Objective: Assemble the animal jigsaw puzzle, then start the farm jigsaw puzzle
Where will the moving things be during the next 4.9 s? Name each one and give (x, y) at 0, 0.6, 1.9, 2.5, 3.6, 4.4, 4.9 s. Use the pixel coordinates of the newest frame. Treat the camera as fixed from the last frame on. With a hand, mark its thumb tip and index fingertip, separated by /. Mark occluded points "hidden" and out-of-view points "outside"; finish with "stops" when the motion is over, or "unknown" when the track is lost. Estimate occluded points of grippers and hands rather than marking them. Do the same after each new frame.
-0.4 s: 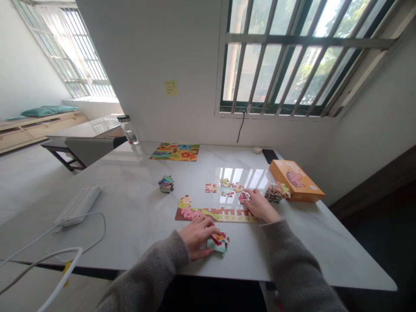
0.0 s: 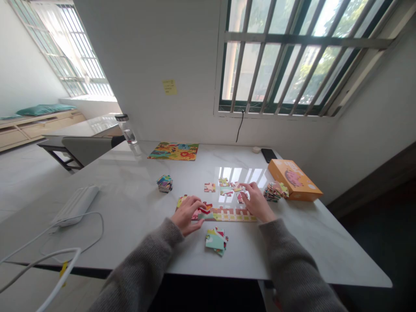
red and pink patterned puzzle piece: (242, 198) (242, 198) (242, 198) (242, 198) (244, 196) (194, 190) (186, 191)
mint puzzle piece with red and orange stripes: (204, 209) (228, 196) (236, 213) (244, 243) (247, 246) stops
mint green edge puzzle piece: hidden hidden (202, 208) (204, 209) (204, 217) stops
left hand: (202, 219)/(206, 211) (214, 220)/(218, 212) (194, 215)/(195, 210) (196, 215)/(197, 213) (197, 221)/(199, 218) (177, 211)/(182, 205) (177, 211)/(182, 205)
right hand: (242, 193)/(238, 186) (232, 192)/(228, 188) (238, 208)/(232, 210) (244, 237)/(240, 237) (248, 200)/(241, 188) (198, 189)/(194, 185) (189, 189)/(187, 186)

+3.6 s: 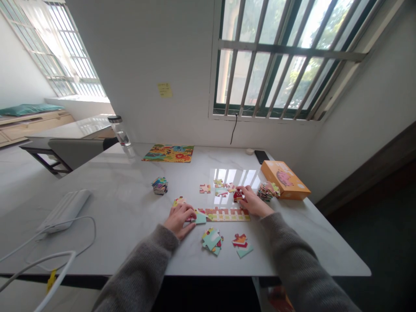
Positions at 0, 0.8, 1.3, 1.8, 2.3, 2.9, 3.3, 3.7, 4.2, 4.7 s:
red and pink patterned puzzle piece: (239, 196) (188, 192) (180, 193) (180, 192) (207, 192) (237, 197) stops
mint puzzle piece with yellow-green edge: (212, 239) (212, 239) (212, 239) (212, 239) (212, 239) (212, 239) (213, 240) (210, 245) (210, 247) (189, 242)
left hand: (193, 223)/(194, 219) (172, 213)/(177, 207) (172, 213)/(178, 207) (172, 213)/(178, 207) (172, 213)/(177, 207) (177, 214)/(181, 206) (203, 246)/(216, 232) (203, 239)/(210, 234) (198, 251)/(208, 237) (179, 250)/(185, 241)
right hand: (242, 200)/(236, 189) (193, 190)/(190, 187) (185, 191)/(183, 188) (184, 188)/(184, 193) (212, 188)/(208, 191) (241, 192)/(238, 193) (240, 193)/(239, 191) (240, 193)/(239, 190) (241, 194)/(239, 190) (215, 234)/(211, 227)

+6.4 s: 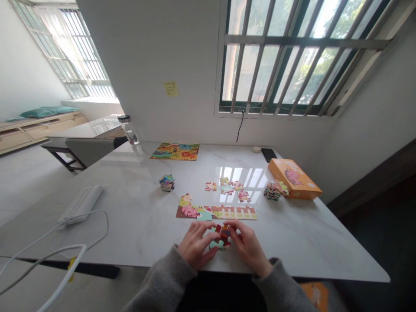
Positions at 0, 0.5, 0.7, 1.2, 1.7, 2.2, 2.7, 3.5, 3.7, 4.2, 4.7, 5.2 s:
red, purple and orange puzzle piece: (226, 234) (221, 229) (221, 230) (218, 229) (210, 225) (193, 195) (188, 191) stops
dark red puzzle piece: (218, 230) (212, 227) (211, 230) (185, 203) (181, 201) (179, 203) hidden hidden hidden hidden hidden hidden
left hand: (217, 244)/(220, 237) (208, 239)/(213, 233) (207, 238)/(213, 234) (187, 207)/(191, 202) (180, 201)/(184, 200) (181, 201)/(184, 203) (180, 203)/(183, 197) (182, 204)/(186, 195) (180, 203)/(185, 197) (182, 203)/(184, 203) (183, 203)/(185, 205) (211, 252)/(218, 231)
right hand: (229, 228)/(223, 226) (225, 237)/(220, 223) (223, 239)/(218, 225) (220, 238)/(216, 226) (218, 235)/(212, 225) (196, 199)/(194, 195) (191, 194)/(188, 192) (196, 198)/(187, 193) (204, 201)/(196, 195) (240, 196)/(234, 194) (236, 204)/(229, 201) (234, 214)/(226, 209)

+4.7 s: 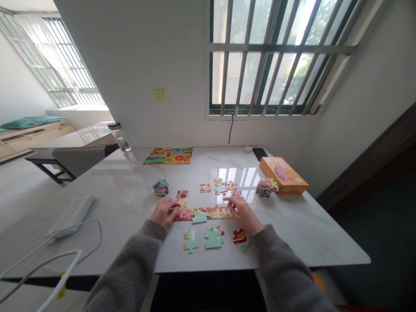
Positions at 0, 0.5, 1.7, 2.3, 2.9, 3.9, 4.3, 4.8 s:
red and pink patterned puzzle piece: (237, 193) (237, 193) (237, 193) (237, 193) (236, 195) (217, 187) stops
mint puzzle piece with red spots: (214, 237) (214, 237) (223, 232) (224, 229) (200, 207) (202, 213) (225, 187) (232, 183)
left hand: (178, 207)/(180, 208) (207, 253)/(214, 231) (198, 248)/(202, 241) (218, 237)/(222, 219) (197, 214)/(198, 202) (199, 219)/(202, 205) (199, 214)/(201, 201) (198, 215)/(202, 207)
right hand: (230, 204)/(223, 201) (228, 213)/(220, 209) (224, 239)/(221, 226) (227, 218)/(227, 222) (238, 201)/(231, 190) (212, 219)/(206, 211) (229, 190)/(225, 184) (238, 185)/(232, 183)

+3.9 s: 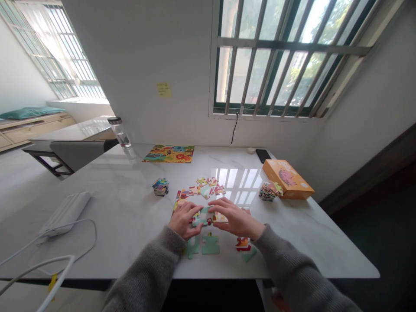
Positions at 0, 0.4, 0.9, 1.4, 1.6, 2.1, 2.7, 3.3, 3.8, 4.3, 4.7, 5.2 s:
mint puzzle piece with red spots: (203, 217) (227, 189) (234, 185) stops
left hand: (200, 222)/(203, 208) (200, 217)/(202, 203) (198, 218)/(203, 209) (198, 217)/(203, 211) (199, 215)/(203, 211) (209, 198)/(209, 189) (207, 201)/(211, 196) (185, 195)/(187, 193) (181, 198)/(186, 200) (182, 199)/(186, 200) stops
right hand: (214, 224)/(207, 214) (231, 193)/(227, 186) (240, 187)/(234, 185) (236, 189)/(230, 183) (225, 198)/(217, 195) (225, 202)/(216, 199) (226, 197)/(220, 198) (229, 198)/(222, 193) (227, 198)/(224, 197) (226, 196)/(222, 196) (203, 195)/(197, 195) (199, 196)/(197, 196)

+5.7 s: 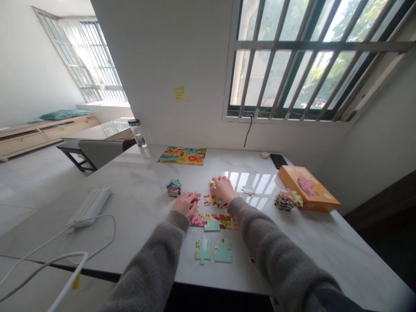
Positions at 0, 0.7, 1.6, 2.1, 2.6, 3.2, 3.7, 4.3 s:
red and pink patterned puzzle piece: (238, 199) (238, 199) (238, 199) (238, 199) (238, 199) (237, 199) (225, 190) (194, 187)
mint puzzle piece with red and orange stripes: (258, 259) (258, 259) (259, 255) (235, 223) (250, 236) (251, 237) (251, 237) hidden
right hand: (213, 188)/(212, 181) (219, 208)/(216, 206) (266, 268)/(260, 253) (237, 224)/(234, 219) (251, 231)/(249, 228) (238, 202)/(231, 193) (224, 188)/(220, 186) (197, 185)/(192, 183)

